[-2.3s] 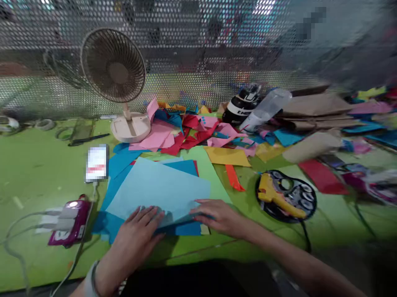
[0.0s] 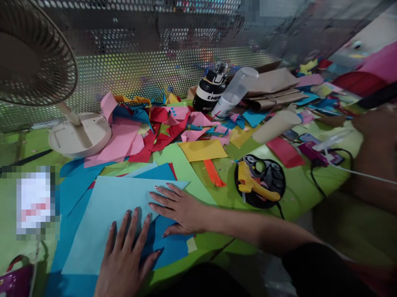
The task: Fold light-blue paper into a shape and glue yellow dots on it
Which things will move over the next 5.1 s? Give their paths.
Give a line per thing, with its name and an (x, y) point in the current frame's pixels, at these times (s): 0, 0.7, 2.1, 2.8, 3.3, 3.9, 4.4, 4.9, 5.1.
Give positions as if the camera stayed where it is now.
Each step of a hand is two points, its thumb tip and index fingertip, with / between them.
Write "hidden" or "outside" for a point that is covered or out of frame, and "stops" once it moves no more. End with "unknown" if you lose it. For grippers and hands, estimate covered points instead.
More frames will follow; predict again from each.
light-blue paper sheet: (118, 210) (117, 212) (116, 211) (119, 210) (117, 209) (123, 207) (123, 212) (121, 220) (117, 220)
left hand: (157, 249)/(152, 217) (157, 249)/(151, 218) (159, 250)/(152, 217) (161, 253)/(152, 218) (161, 251)/(152, 217) (165, 265)/(152, 219) (162, 294)/(146, 231) outside/(113, 279) (157, 284)/(141, 242)
right hand: (164, 235)/(150, 206) (166, 246)/(150, 212) (166, 241)/(150, 212) (168, 248)/(150, 214) (166, 243)/(149, 211) (182, 209)/(174, 177) (171, 256)/(154, 212) (180, 222)/(171, 187) (151, 227)/(144, 193)

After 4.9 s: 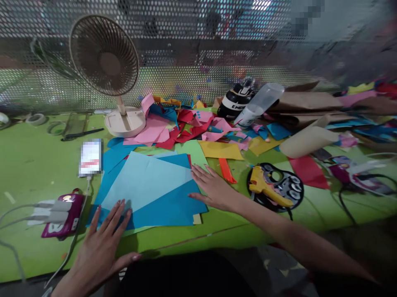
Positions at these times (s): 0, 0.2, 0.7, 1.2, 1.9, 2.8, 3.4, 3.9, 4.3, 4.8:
light-blue paper sheet: (146, 179) (144, 177) (137, 179) (141, 181) (168, 171) (153, 180) (157, 175) (158, 190) (161, 198) (160, 197)
left hand: (141, 252)/(137, 209) (164, 227)/(158, 194) (159, 241)/(155, 200) (158, 245)/(154, 202) (137, 210)/(125, 182) (141, 167)/(139, 166) (140, 168)/(134, 155) (138, 182)/(127, 160) (149, 185)/(154, 175) (161, 193)/(164, 172)
right hand: (189, 196)/(187, 168) (165, 193)/(164, 166) (195, 177)/(191, 160) (166, 170)/(168, 163) (190, 165)/(194, 167) (198, 210)/(172, 183) (176, 172)/(178, 171) (177, 176)/(171, 164) (175, 181)/(171, 179) (191, 179)/(183, 178)

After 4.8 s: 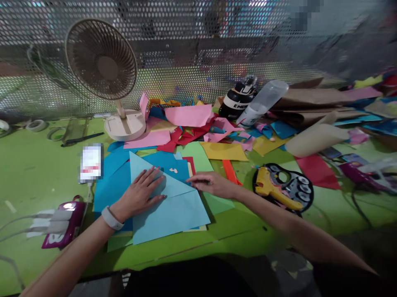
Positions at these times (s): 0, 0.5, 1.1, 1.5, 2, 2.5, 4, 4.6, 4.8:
light-blue paper sheet: (163, 203) (162, 204) (163, 203) (162, 202) (161, 199) (153, 182) (152, 182) stops
left hand: (163, 199)/(166, 177) (164, 200)/(168, 177) (164, 196)/(168, 178) (164, 196)/(168, 178) (137, 209)/(156, 201) (138, 203)/(137, 206) (176, 237)/(172, 198) (175, 235)/(169, 195) unknown
right hand: (194, 183)/(186, 182) (207, 163)/(208, 163) (199, 198)/(183, 195) (202, 206)/(182, 198) (200, 213)/(181, 200) (190, 196)/(183, 194) (179, 220)/(169, 195) (178, 223)/(168, 194) (178, 225)/(167, 194)

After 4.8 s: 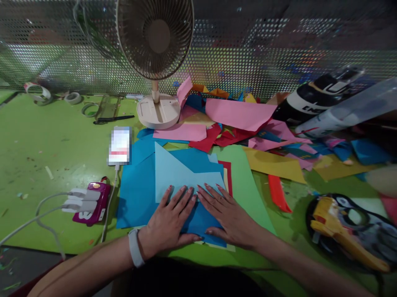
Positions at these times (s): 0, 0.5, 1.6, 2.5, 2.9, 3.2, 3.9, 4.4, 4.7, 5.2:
light-blue paper sheet: (177, 177) (177, 175) (177, 174) (187, 171) (186, 168) (188, 172) (189, 161) (205, 164) (202, 167) (200, 169)
orange utility knife: (278, 193) (278, 193) (278, 193) (278, 193) (278, 193) (278, 193) (278, 193) (279, 183) (278, 181) (310, 219)

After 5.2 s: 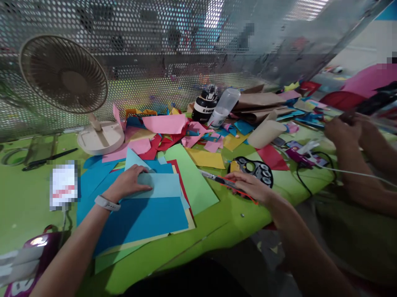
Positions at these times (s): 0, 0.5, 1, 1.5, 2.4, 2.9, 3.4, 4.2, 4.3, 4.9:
light-blue paper sheet: (153, 180) (143, 175) (144, 177) (141, 176) (137, 176) (137, 177) (137, 177) stops
orange utility knife: (230, 185) (200, 172) (191, 180) (186, 185) (184, 189) (179, 188) (174, 194) (172, 189) (170, 190) (166, 196)
left hand: (151, 186)/(149, 174) (148, 188)/(144, 188) (144, 183)/(143, 170) unknown
right hand: (230, 182)/(223, 181) (200, 172)/(198, 174) (189, 189)/(183, 178) (191, 188)/(183, 180) (189, 193)/(182, 183) (182, 195)/(177, 185) (180, 198)/(175, 188) (176, 195)/(174, 187) (175, 195)/(173, 187) (171, 200)/(167, 192)

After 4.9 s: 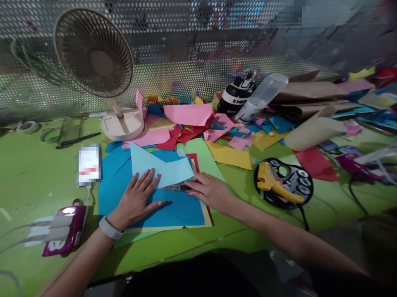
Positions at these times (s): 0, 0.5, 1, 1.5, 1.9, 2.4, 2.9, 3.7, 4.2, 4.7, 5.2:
orange utility knife: (182, 187) (193, 182) (180, 182) (179, 185) (173, 188) (165, 190) (164, 210) (224, 152) hidden hidden hidden
light-blue paper strip: hidden hidden hidden hidden hidden hidden hidden (169, 173) (175, 147) (185, 119) (186, 121)
left hand: (163, 205)/(162, 176) (159, 199)/(160, 175) (144, 189)/(150, 175) (144, 189)/(150, 177) (140, 188)/(149, 176) (140, 188)/(149, 176) (144, 189)/(148, 175) (148, 191)/(150, 177) (148, 191)/(144, 164) (148, 191)/(150, 173) (148, 192)/(151, 177)
right hand: (187, 192)/(183, 183) (199, 187)/(195, 179) (186, 187)/(183, 179) (184, 190)/(180, 182) (176, 193)/(174, 186) (170, 195)/(167, 188) (175, 207)/(167, 197) (174, 173)/(174, 154) (183, 138)/(184, 139) (180, 123)/(180, 120) (182, 126)/(183, 132)

